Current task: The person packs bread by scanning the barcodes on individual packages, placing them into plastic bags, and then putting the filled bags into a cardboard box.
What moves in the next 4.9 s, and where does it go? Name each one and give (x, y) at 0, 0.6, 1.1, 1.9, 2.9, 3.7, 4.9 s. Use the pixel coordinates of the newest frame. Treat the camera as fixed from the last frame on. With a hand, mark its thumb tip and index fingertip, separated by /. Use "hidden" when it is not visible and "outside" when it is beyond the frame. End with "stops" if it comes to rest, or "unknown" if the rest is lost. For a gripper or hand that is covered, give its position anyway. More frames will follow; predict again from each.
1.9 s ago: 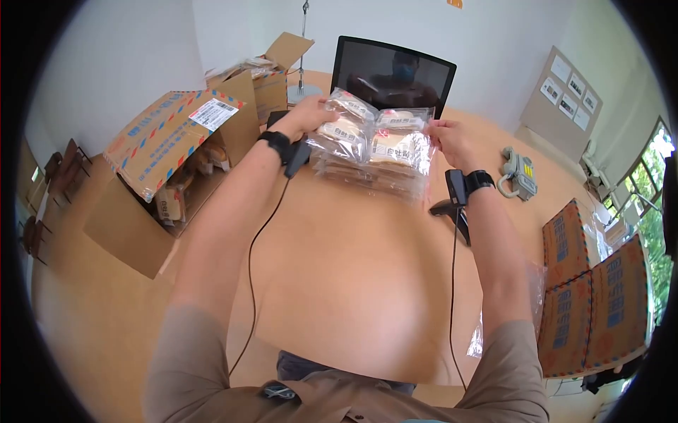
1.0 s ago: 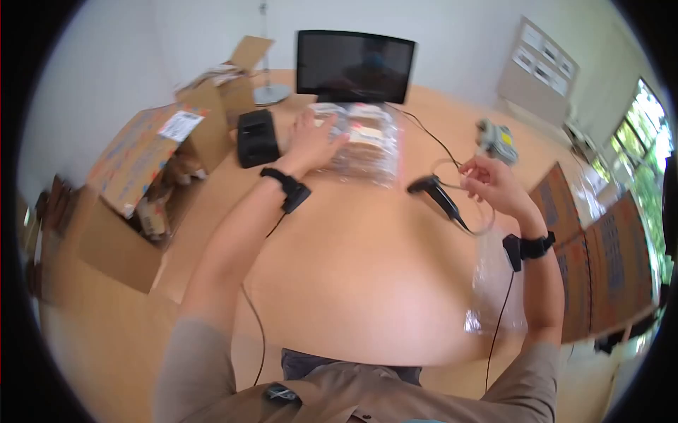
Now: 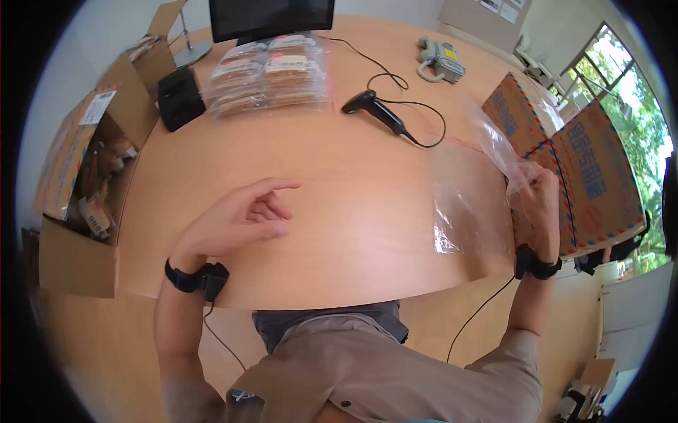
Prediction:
clear zip bag with red seal: (500, 153) (277, 206) (214, 212) stops
black barcode scanner: (375, 109) (375, 109) (375, 109) (375, 109) (375, 109) (367, 94) (289, 139)
left hand: (286, 231)/(296, 188) (240, 194)/(229, 157) (229, 183)/(213, 139) (147, 158)/(129, 135) (231, 147)/(218, 116) (236, 161)/(224, 132) (240, 157)/(233, 141)
right hand: (515, 175)/(511, 175) (270, 183)/(278, 185) (287, 155)/(282, 149) (294, 131)/(297, 134) (365, 80)/(368, 82) (357, 102)/(357, 101) (287, 154)/(298, 154)

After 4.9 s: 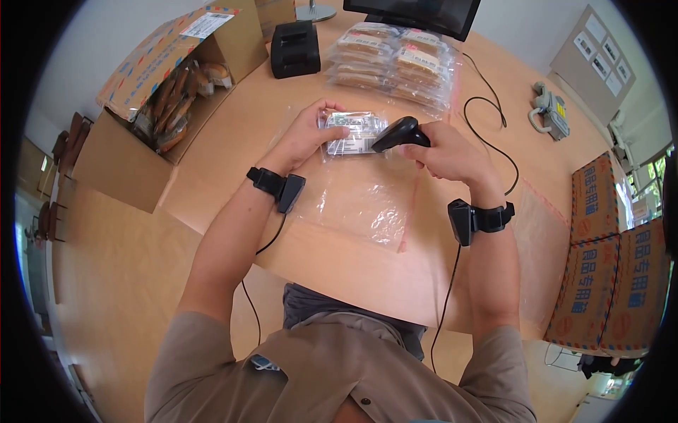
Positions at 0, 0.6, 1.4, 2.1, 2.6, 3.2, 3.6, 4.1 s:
clear zip bag with red seal: (350, 190) (350, 190) (350, 190) (350, 190) (343, 174) (339, 170) (341, 163) (343, 160)
black barcode scanner: (408, 135) (467, 124) (479, 134) (484, 142) stops
wrapped white toast pack: (353, 133) (353, 137) (354, 134) (397, 139) (458, 127) (459, 139) (455, 158) (342, 141)
left hand: (348, 132)/(345, 113) (346, 126)/(347, 114) (346, 125)/(352, 114) (382, 114)/(384, 94) (402, 181)/(379, 171) (400, 175)/(382, 174) (391, 150)/(381, 151) (411, 157)/(409, 153)
right hand: (402, 150)/(411, 153) (462, 131)/(463, 135) (474, 144)/(483, 139) (399, 122)/(382, 114) (455, 111)/(450, 103) (463, 126)/(452, 120) (455, 139)/(447, 138) (394, 142)/(382, 132)

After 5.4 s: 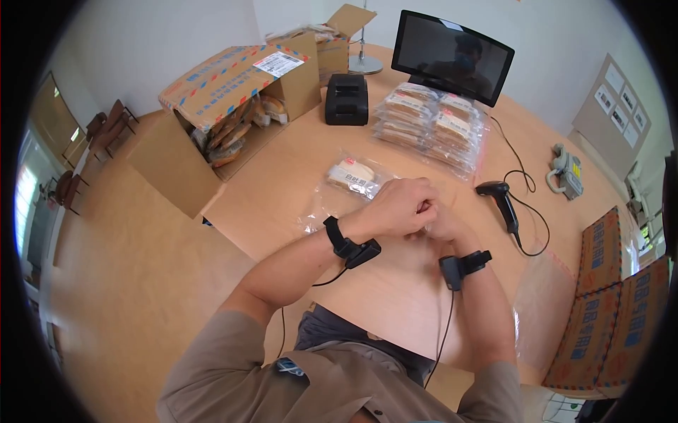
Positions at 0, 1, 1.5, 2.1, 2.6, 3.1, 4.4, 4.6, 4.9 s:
clear zip bag with red seal: (371, 206) (389, 218) stops
black barcode scanner: (501, 201) (501, 199) (498, 195) (490, 175) (456, 189) (486, 177) (503, 198) stops
wrapped white toast pack: hidden hidden (346, 130) (417, 195) (408, 184) (419, 204) (418, 204) (415, 210) (424, 196)
left hand: (434, 208)/(427, 205) (240, 127)/(240, 127) (332, 115)/(325, 117) (410, 191)/(405, 167) (402, 186)/(400, 158) (395, 200)/(418, 192) (401, 195)/(414, 179) (399, 195)/(406, 197) (397, 186)/(404, 189)
right hand: (404, 221)/(408, 220) (504, 203)/(511, 195) (494, 201)/(497, 201) (485, 180)/(484, 182) (448, 191)/(446, 188) (479, 176)/(478, 179) (498, 210)/(499, 209) (498, 211)/(499, 207) (509, 204)/(521, 193)

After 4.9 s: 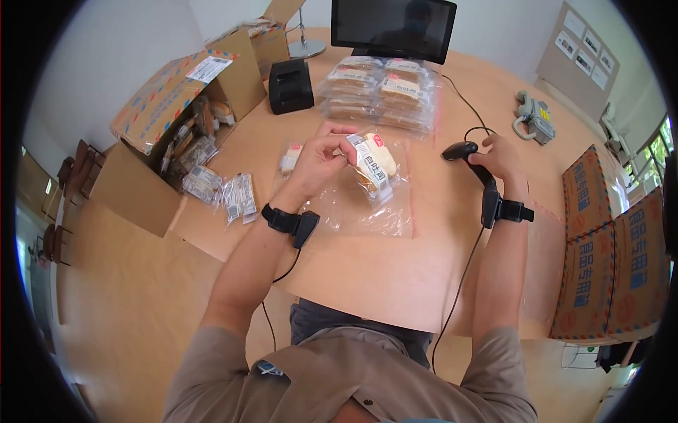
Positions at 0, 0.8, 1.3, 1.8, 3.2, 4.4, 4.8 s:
black barcode scanner: (467, 157) (461, 160) (461, 160) (461, 160) (461, 160) (464, 137) (411, 144)
wrapped white toast pack: (374, 165) (435, 134) (430, 154) (349, 157) (354, 151) stops
wrapped white toast pack: (239, 198) (239, 198) (239, 198) (239, 198) hidden (367, 145) (363, 146)
left hand: (347, 161)/(354, 162) (395, 180)/(380, 173) (384, 157)/(376, 160) (396, 157)/(389, 159) (267, 180)/(250, 157) (354, 135)/(349, 127) (355, 146)/(353, 133)
right hand: (475, 158)/(487, 145) (446, 126)/(451, 118) (440, 141)/(440, 140) (391, 156)/(385, 153) (485, 127)/(482, 126) (451, 140)/(455, 144) (405, 155)/(416, 164)

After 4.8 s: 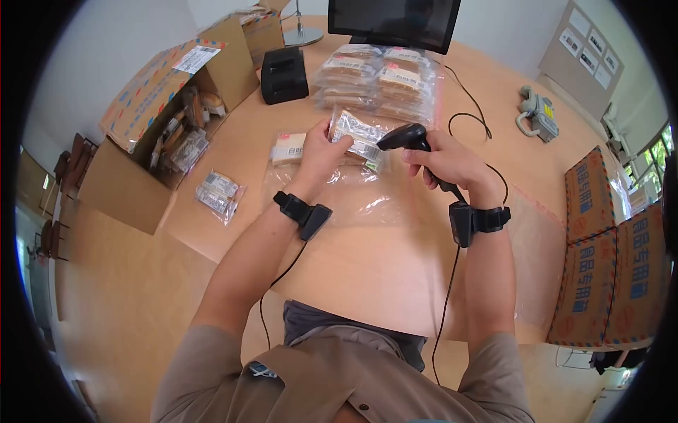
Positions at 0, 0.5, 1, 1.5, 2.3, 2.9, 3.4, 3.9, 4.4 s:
black barcode scanner: (411, 143) (396, 149) (459, 142) (465, 147) (486, 169) stops
wrapped white toast pack: (359, 140) (356, 140) (358, 143) (361, 142) (366, 137) (509, 110) (474, 140) (408, 162) (393, 167)
left hand: (350, 139)/(348, 125) (353, 139)/(352, 128) (352, 138)/(350, 130) (352, 135)/(353, 127) (362, 138)/(381, 156) (398, 197)/(374, 198) (383, 178)/(375, 186) (387, 169)/(370, 176) (385, 170)/(368, 181)
right hand: (404, 151)/(416, 160) (396, 163)/(405, 168) (455, 148)/(458, 152) (459, 151)/(465, 157) (376, 157)/(374, 131) (517, 93)/(518, 85) (489, 121)/(484, 108) (415, 155)/(410, 129) (406, 152)/(411, 137)

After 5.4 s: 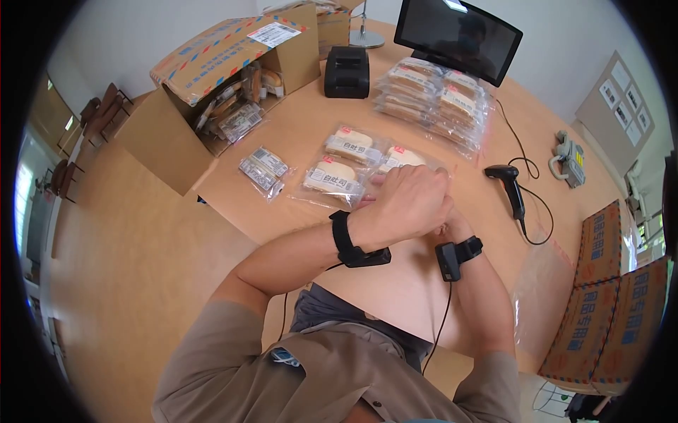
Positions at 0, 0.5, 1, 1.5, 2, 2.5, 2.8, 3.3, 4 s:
clear zip bag with red seal: (366, 180) (394, 191) stops
black barcode scanner: (509, 184) (508, 183) (508, 183) (507, 180) (479, 157) (451, 158) (450, 158) (478, 161) (455, 161)
wrapped white toast pack: (334, 180) (402, 189) stops
wrapped white toast pack: (264, 171) (270, 171) (276, 170) (409, 151) (419, 172) (419, 178) stops
left hand: (441, 196)/(430, 190) (317, 164)/(310, 133) (280, 179)/(273, 139) (407, 130)/(405, 125) (409, 153)/(415, 138) (407, 157)/(418, 144) stops
right hand: (415, 192)/(407, 191) (489, 174)/(478, 174) (510, 189)/(518, 179) (502, 186)/(506, 189) (475, 162)/(474, 168) (447, 168)/(450, 175) (446, 168)/(450, 176) (476, 160)/(472, 168) (451, 171)/(455, 177)

